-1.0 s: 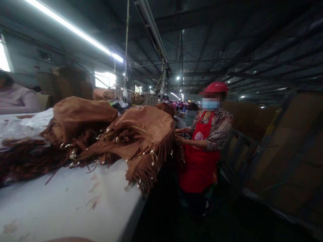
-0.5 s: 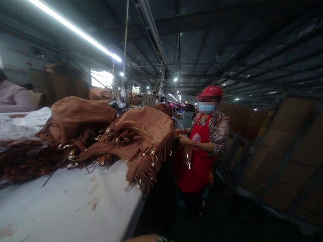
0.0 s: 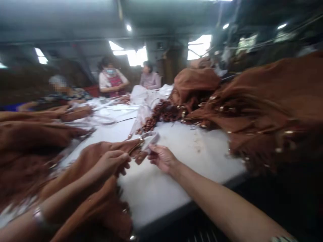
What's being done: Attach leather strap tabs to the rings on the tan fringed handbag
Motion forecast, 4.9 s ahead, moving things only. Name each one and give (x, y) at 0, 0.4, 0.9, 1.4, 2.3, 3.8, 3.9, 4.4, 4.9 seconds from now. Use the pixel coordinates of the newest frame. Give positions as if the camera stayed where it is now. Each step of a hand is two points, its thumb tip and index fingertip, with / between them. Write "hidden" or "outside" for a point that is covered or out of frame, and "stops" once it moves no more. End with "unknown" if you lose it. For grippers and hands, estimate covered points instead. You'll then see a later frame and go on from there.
tan fringed handbag: (93, 178) (70, 187) (61, 199) (63, 188) (82, 169) (78, 174) (79, 171) stops
plastic-wrapped leather strap: (151, 140) (143, 141) (147, 150) (142, 145) (133, 136) (135, 142) (136, 142) stops
left hand: (130, 159)/(129, 165) (128, 169)/(125, 180) (121, 187)/(119, 184) (125, 187)/(122, 180) (134, 160)/(132, 154) (138, 166)/(132, 167) (139, 166)/(133, 167) (140, 169)/(135, 166) (139, 170)/(134, 165)
right hand: (145, 146)/(143, 150) (136, 154)/(138, 161) (129, 176)/(134, 177) (134, 167)/(137, 171) (130, 146)/(136, 152) (132, 158)/(142, 163) (133, 159)/(143, 164) (136, 159)/(145, 164) (135, 161)/(145, 167)

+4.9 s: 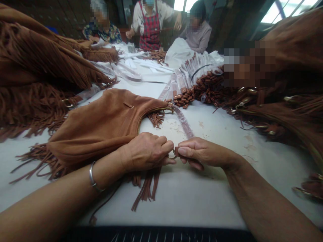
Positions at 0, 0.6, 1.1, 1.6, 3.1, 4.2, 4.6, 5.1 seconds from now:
tan fringed handbag: (103, 129) (102, 130) (102, 128) (101, 127) hidden (83, 106) (95, 123) (100, 128)
plastic-wrapped leather strap: (185, 124) (187, 126) (186, 125) (188, 122) (195, 110) (179, 99) (185, 120) (182, 122)
left hand: (175, 163)/(166, 150) (174, 159)/(170, 152) (173, 152)/(167, 141) (168, 154)/(171, 143) unknown
right hand: (176, 151)/(185, 163) (179, 154)/(189, 163) (174, 148)/(180, 159) (176, 151)/(180, 157) (175, 147)/(185, 152) (164, 140)/(173, 141) (171, 146)/(175, 151) (171, 151)/(176, 154)

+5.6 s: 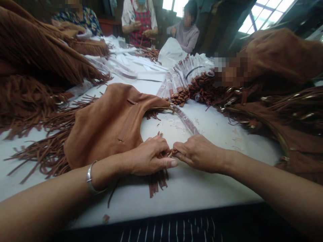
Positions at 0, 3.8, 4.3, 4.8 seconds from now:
tan fringed handbag: hidden (137, 139) (112, 117) (117, 133)
plastic-wrapped leather strap: hidden hidden (164, 82) (197, 51)
right hand: (176, 155)/(180, 155) (148, 116)/(152, 121) (155, 81)/(155, 81) (178, 3)/(171, 7)

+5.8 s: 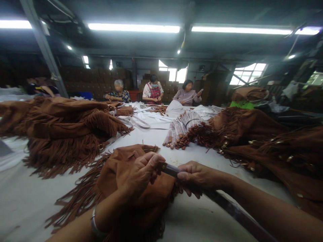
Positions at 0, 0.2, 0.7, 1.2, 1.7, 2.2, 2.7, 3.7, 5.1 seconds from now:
tan fringed handbag: (134, 192) (134, 192) (134, 192) (134, 182) (139, 189) (147, 192) (147, 189) (147, 194) (146, 193)
plastic-wrapped leather strap: (207, 192) (207, 194) (175, 172) (174, 166) (186, 177) (186, 172) (172, 162) (170, 160) (176, 162)
left hand: (160, 155)/(163, 161) (165, 157)/(162, 166) (156, 141)/(152, 146) (152, 154)/(152, 152) (152, 155)/(155, 142) (158, 154)/(161, 145) (159, 163)/(159, 159) (158, 162)/(156, 160) (162, 165)/(160, 162)
right hand: (179, 175)/(181, 185) (176, 172)/(174, 177) (162, 162)/(162, 161) (163, 155)/(164, 158) (172, 149)/(171, 153) (164, 146)/(165, 152) (160, 156)/(161, 161) (160, 153)/(161, 159) (164, 152)/(167, 160)

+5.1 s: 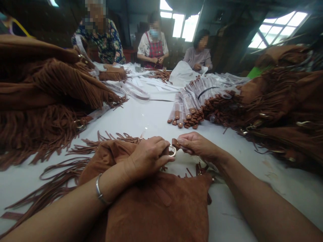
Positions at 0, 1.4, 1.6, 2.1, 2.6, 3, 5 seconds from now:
tan fringed handbag: (149, 198) (150, 200) (150, 200) (149, 200) (148, 201) (150, 205) outside
plastic-wrapped leather strap: (197, 155) (201, 161) (202, 164) (201, 165) (199, 160) (204, 144) (211, 174)
left hand: (173, 158)/(169, 152) (176, 165)/(173, 157) (176, 164)/(172, 156) (171, 157)/(166, 150) (172, 155)/(172, 146) (176, 135)/(166, 139) (207, 172)/(209, 171)
right hand: (177, 138)/(180, 150) (180, 150)/(185, 159) (181, 154)/(187, 163) (176, 152)/(181, 162) (182, 143)/(182, 151) (229, 170)/(225, 167) (227, 183)/(218, 165)

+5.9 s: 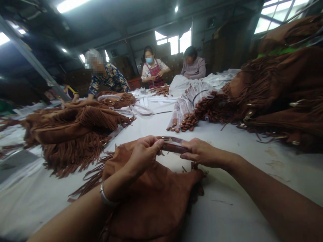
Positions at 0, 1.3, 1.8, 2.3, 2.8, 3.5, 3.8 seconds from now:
tan fringed handbag: (149, 188) (149, 201) (136, 175) (129, 169) (125, 205) (113, 171) (111, 169)
plastic-wrapped leather strap: (174, 145) (186, 143) (171, 141) (170, 143) (182, 154) (166, 155) (170, 154)
left hand: (165, 140)/(160, 148) (180, 168)/(181, 163) (163, 156)/(168, 151) (165, 166)/(166, 165) (174, 168)/(163, 153) (176, 185)/(164, 174) (175, 184)/(165, 175)
right hand: (183, 156)/(181, 157) (191, 147)/(194, 151) (172, 147)/(176, 153) (171, 150)/(175, 154) (174, 159)/(181, 161) (165, 172)/(168, 176) (174, 173)/(179, 183)

